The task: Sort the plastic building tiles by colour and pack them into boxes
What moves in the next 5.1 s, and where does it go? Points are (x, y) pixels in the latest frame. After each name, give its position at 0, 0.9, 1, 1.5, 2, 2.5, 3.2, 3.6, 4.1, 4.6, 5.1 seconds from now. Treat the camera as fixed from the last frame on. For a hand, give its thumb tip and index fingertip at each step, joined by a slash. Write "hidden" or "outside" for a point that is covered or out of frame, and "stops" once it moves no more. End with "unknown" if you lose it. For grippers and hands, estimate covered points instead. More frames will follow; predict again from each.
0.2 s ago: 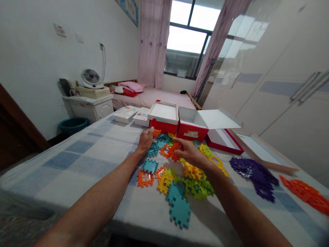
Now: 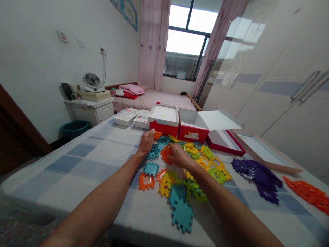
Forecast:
bunch of orange tiles: (167, 154) (198, 143) (232, 152) (316, 188) hidden hidden hidden hidden hidden hidden hidden
orange window tile: (147, 181) (147, 181) (147, 181) (147, 181) (147, 181) (147, 181) (147, 181) (147, 181) (147, 181) (141, 177) (198, 156)
orange tile: (161, 176) (161, 176) (161, 176) (161, 176) (161, 176) (160, 176) (173, 158) (164, 168) (179, 179) hidden hidden
teal square tile: (151, 169) (151, 169) (151, 169) (151, 169) (151, 169) (151, 169) (151, 169) (156, 157) stops
left hand: (155, 129)/(157, 136) (160, 131)/(162, 133) (157, 129)/(159, 132) (152, 129)/(155, 132) (141, 126)/(148, 131) (143, 126)/(149, 132) (143, 126)/(150, 132) (142, 127)/(150, 131) (142, 127)/(150, 132) (143, 128)/(149, 133) (146, 128)/(150, 135)
right hand: (168, 156)/(166, 150) (200, 147)/(202, 134) (234, 154)/(232, 144) (328, 184)/(318, 175) (283, 160)/(275, 153) (159, 185)/(165, 171) (170, 163)/(169, 154) (160, 171)/(157, 163) (172, 178)/(169, 165) (137, 183)/(147, 172) (194, 163)/(193, 147)

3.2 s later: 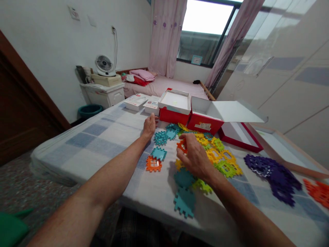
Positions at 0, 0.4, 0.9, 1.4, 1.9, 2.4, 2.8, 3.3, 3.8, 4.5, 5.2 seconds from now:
orange window tile: (154, 164) (154, 164) (154, 164) (149, 160) (210, 146) outside hidden hidden hidden hidden hidden
orange tile: (182, 146) (171, 154) (186, 166) hidden hidden hidden hidden hidden hidden hidden hidden
bunch of teal tiles: (161, 138) (161, 138) (161, 138) (161, 138) (161, 138) (161, 138) (161, 138) (161, 138) (161, 138) (161, 138) (166, 131)
pile of yellow and green tiles: (213, 158) (213, 158) (213, 158) (213, 158) (213, 158) (213, 158) (213, 158) (203, 160) (194, 161) (201, 153) (200, 155)
stack of teal tiles: (185, 194) (185, 194) (185, 194) (185, 194) (185, 194) (185, 194) (185, 194) (185, 194) (185, 194) (178, 156) (188, 161)
teal square tile: (159, 154) (164, 143) stops
left hand: (153, 111)/(159, 118) (152, 112)/(159, 118) (152, 112)/(159, 118) (153, 113)/(159, 119) (156, 114)/(160, 121) (158, 115)/(161, 122) (162, 115)/(163, 123) (166, 117)/(167, 122) (169, 121)/(171, 125) (199, 186)/(205, 178) (178, 139)/(176, 125)
right hand: (179, 150)/(178, 141) (168, 157)/(165, 149) (180, 164)/(177, 152) (145, 165)/(154, 156) (205, 152)/(205, 136) outside (320, 168)/(319, 166) (221, 152)/(221, 146) (203, 145)/(200, 140) (222, 145)/(216, 144) (220, 146)/(214, 145)

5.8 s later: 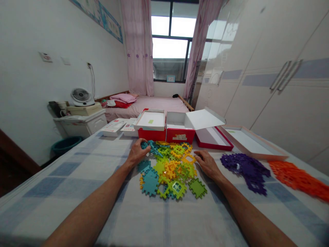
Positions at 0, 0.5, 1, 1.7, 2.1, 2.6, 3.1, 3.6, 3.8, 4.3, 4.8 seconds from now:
bunch of teal tiles: (146, 146) (140, 145) (147, 152) (155, 148) (200, 146) (208, 151) (209, 156) stops
left hand: (150, 146)/(148, 143) (137, 136)/(142, 137) (148, 142)/(155, 141) (142, 134)/(157, 134) (141, 135)/(152, 138) (143, 139)/(147, 142) (154, 150)/(153, 146) (152, 152)/(153, 145) (149, 149)/(150, 143) (144, 146)/(144, 141) (150, 151)/(154, 146)
right hand: (197, 156)/(194, 154) (197, 156)/(193, 153) (150, 162)/(158, 136) (153, 153)/(150, 139) (199, 145)/(197, 138) (211, 155)/(210, 144) (210, 153)/(209, 145) (185, 147)/(185, 142) (189, 148)/(187, 144) (185, 150)/(181, 147) (168, 149)/(168, 152)

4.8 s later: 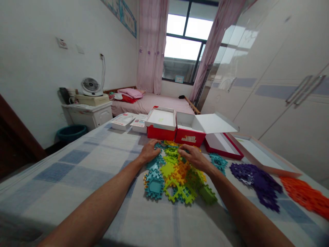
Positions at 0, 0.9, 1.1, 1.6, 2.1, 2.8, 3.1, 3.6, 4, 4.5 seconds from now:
teal tile: (158, 147) (158, 148) (157, 145) (177, 153) (215, 156) (214, 160) stops
teal tile: hidden (185, 147) (184, 151) (178, 154) (215, 157) (214, 159) hidden hidden hidden hidden
left hand: (159, 150)/(163, 144) (160, 149)/(161, 145) (160, 144)/(160, 138) (175, 147)/(178, 144) (160, 138)/(162, 137) (154, 137)/(156, 139) (155, 138)/(157, 142) (158, 144)/(159, 146) (155, 143)/(159, 144) (155, 144)/(158, 145)
right hand: (179, 150)/(178, 153) (188, 147)/(186, 149) (186, 153)/(185, 154) (181, 159)/(183, 150) (218, 157)/(216, 154) (225, 153)/(222, 146) (219, 149)/(217, 144) (163, 168)/(161, 163) (160, 160)/(157, 158) (156, 200)/(156, 196)

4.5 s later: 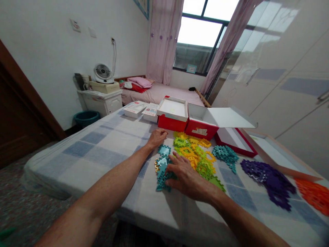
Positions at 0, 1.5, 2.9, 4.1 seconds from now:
stack of teal tiles: (164, 176) (161, 150) (231, 157) (231, 157)
right hand: (166, 183)/(166, 179) (161, 152)/(163, 147) (198, 189)/(196, 181) (218, 156)/(211, 159)

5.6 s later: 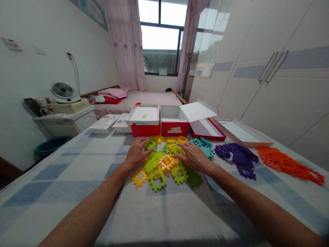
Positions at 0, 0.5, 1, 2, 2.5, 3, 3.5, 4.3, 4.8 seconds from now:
pile of yellow and green tiles: (167, 162) (167, 162) (167, 162) (163, 166) (162, 166) (161, 166) stops
left hand: (152, 148)/(151, 142) (147, 148)/(149, 141) (153, 145)/(151, 140) (157, 157)/(156, 149) (146, 144)/(149, 144) (141, 143)/(145, 141) (144, 144)/(147, 142) (156, 153)/(158, 145) (150, 141)/(151, 135)
right hand: (176, 155)/(177, 145) (169, 148)/(171, 138) (171, 150)/(172, 146) (169, 144)/(167, 138) (175, 136)/(175, 132) (156, 143)/(155, 140) (154, 144)/(153, 141) (178, 178)/(171, 161) (183, 180)/(174, 166)

